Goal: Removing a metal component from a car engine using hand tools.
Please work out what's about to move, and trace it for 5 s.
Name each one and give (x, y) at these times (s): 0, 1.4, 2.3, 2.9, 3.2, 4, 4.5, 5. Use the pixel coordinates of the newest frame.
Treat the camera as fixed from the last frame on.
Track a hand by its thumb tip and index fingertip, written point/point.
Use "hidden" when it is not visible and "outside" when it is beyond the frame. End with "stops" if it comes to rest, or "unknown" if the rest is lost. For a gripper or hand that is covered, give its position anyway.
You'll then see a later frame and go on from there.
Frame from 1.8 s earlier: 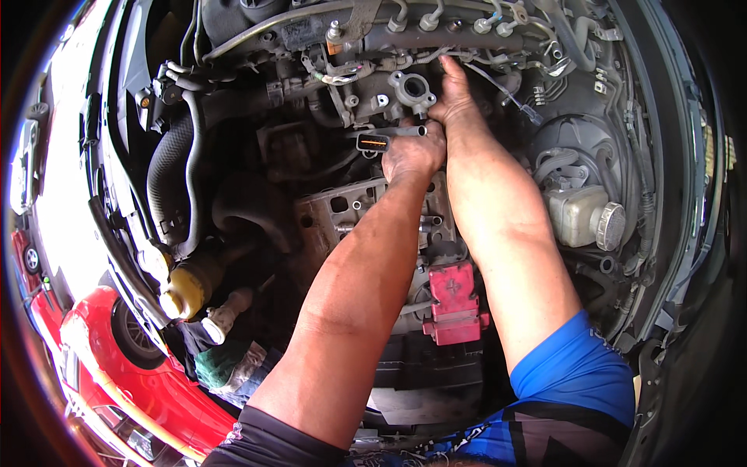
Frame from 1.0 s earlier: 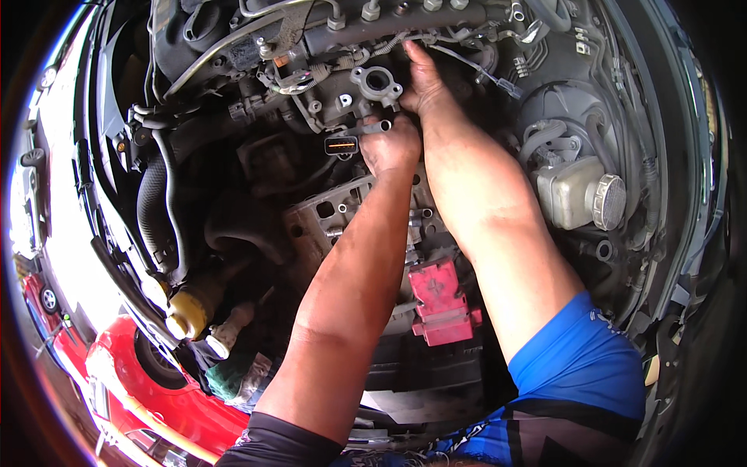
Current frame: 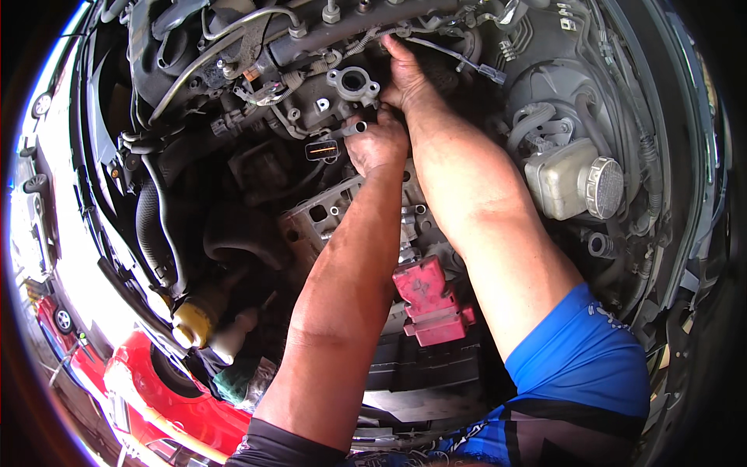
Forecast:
chrome deep socket with extension bar: hidden hidden hidden hidden hidden (394, 104) (407, 105) (406, 147)
left hand: (384, 106)/(359, 109) (387, 105)/(357, 105) (385, 107)/(359, 109) (392, 101)/(363, 112) (390, 104)/(376, 114) (410, 105)/(383, 109) (423, 146)/(405, 134) (411, 196)/(408, 181)
right hand: (381, 32)/(350, 40) (386, 31)/(350, 37) (391, 28)/(352, 38) (389, 27)/(355, 40) (394, 27)/(364, 34) (389, 28)/(361, 40) (395, 61)/(395, 69) (429, 41)/(429, 46)

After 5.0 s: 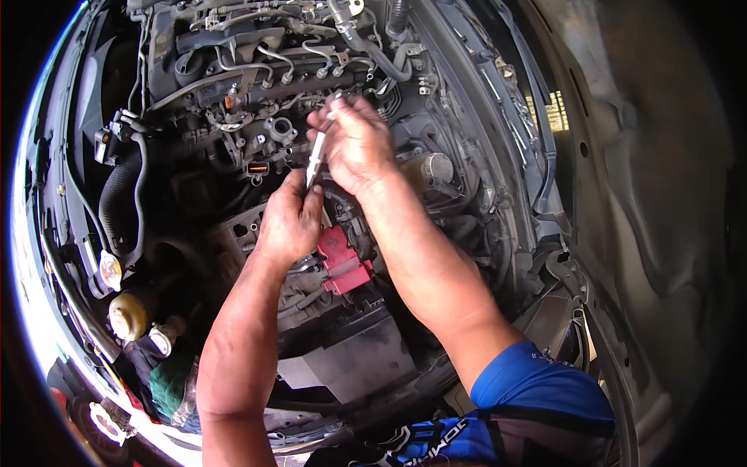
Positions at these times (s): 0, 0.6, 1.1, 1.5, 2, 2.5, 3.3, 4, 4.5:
chrome deep socket with extension bar: (316, 155) (254, 220) (248, 210) (245, 185) hidden hidden hidden hidden hidden
left hand: (317, 188)/(313, 184) (250, 251)/(250, 239) (253, 232)/(265, 232) (252, 238)/(234, 204) (242, 235)/(224, 202) (248, 239)/(229, 203) (250, 243)/(232, 206) stops
right hand: (335, 99)/(335, 101) (453, 31)/(458, 28) (287, 192)/(287, 174) (244, 178)/(234, 178) (330, 131)/(327, 133) (344, 107)/(339, 106) (338, 110)/(332, 111) (351, 104)/(341, 104) (347, 109)/(339, 107)

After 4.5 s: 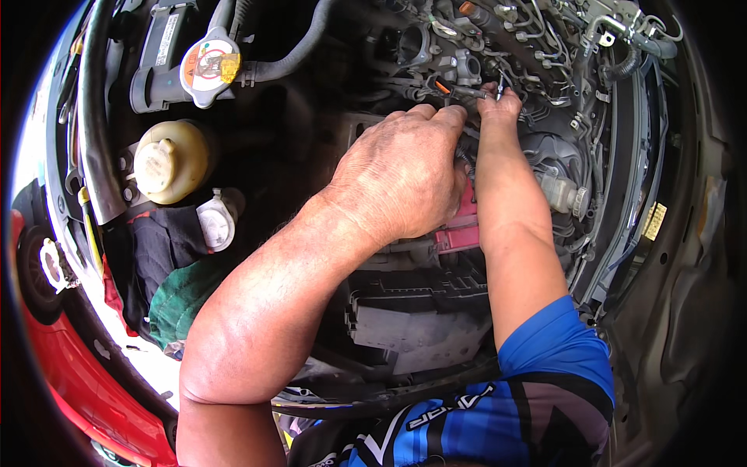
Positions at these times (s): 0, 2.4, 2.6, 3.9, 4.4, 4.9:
chrome deep socket with extension bar: hidden hidden hidden (491, 116) (652, 144) (648, 149)
left hand: (452, 165)/(446, 110) (452, 165)/(449, 109) (454, 165)/(453, 108) (459, 165)/(462, 110) (443, 169)/(446, 114) unknown
right hand: (506, 91)/(500, 84) (500, 80)/(498, 80) (501, 79)/(501, 78) (493, 99)/(499, 83) (645, 158)/(648, 128) (655, 166)/(649, 134)

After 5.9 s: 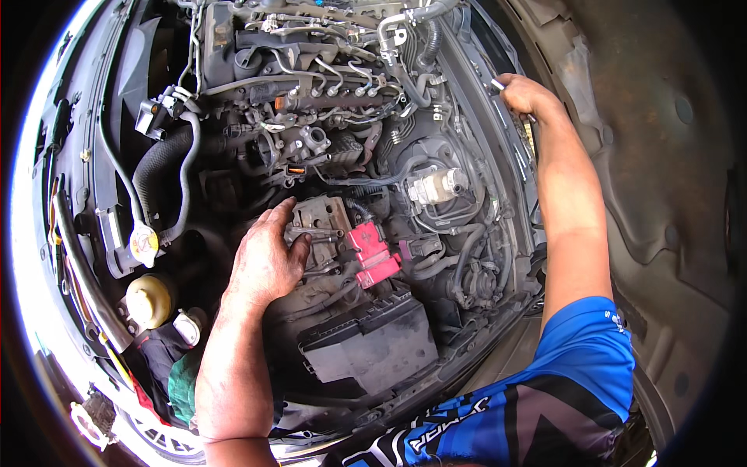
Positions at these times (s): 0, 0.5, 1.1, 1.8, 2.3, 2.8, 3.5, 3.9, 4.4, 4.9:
chrome deep socket with extension bar: (498, 85) (321, 142) hidden hidden (286, 150) (268, 143) (270, 146) (264, 143) (274, 141) (270, 144)
left hand: (302, 238)/(289, 198) (302, 238)/(288, 200) (296, 245)/(285, 208) (285, 247)/(275, 215) (271, 188)/(263, 190) (286, 149)/(283, 154) (277, 146)/(282, 155) (268, 147)/(270, 156) (282, 145)/(281, 149) (278, 145)/(271, 149)
right hand: (509, 98)/(498, 87) (337, 150)/(331, 135) (298, 162)/(288, 151) (297, 152)/(286, 145) (296, 151)/(295, 147) (312, 201)/(314, 194) (303, 213)/(308, 199) (297, 214)/(301, 199) stops

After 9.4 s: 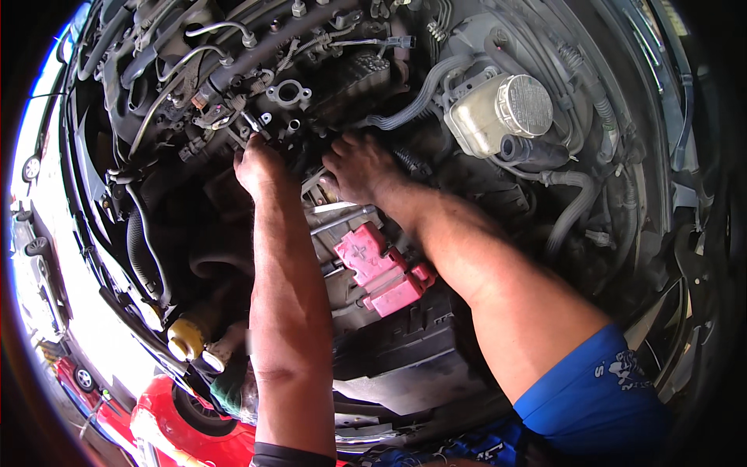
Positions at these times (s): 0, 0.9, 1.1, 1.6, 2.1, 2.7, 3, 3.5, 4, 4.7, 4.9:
chrome deep socket with extension bar: (254, 125) (242, 179) (232, 228) (240, 234) hidden hidden hidden hidden (229, 230) (234, 228) (236, 224)
left hand: (265, 126)/(257, 131) (225, 210)/(228, 208) (215, 249)/(218, 248) (231, 245)/(231, 235) (242, 255)/(242, 244) (243, 256)/(242, 245) (238, 258)/(239, 246) (238, 258)/(240, 245) (232, 254)/(237, 241) (235, 254)/(241, 240) (233, 248)/(240, 235)
right hand: (327, 179)/(335, 161) (335, 174)/(340, 155) (329, 169)/(328, 152) (274, 127)/(261, 85) (275, 120)/(270, 78) (277, 113)/(281, 75) (276, 112)/(276, 80) (281, 113)/(273, 70) (265, 97)/(243, 38) outside unknown

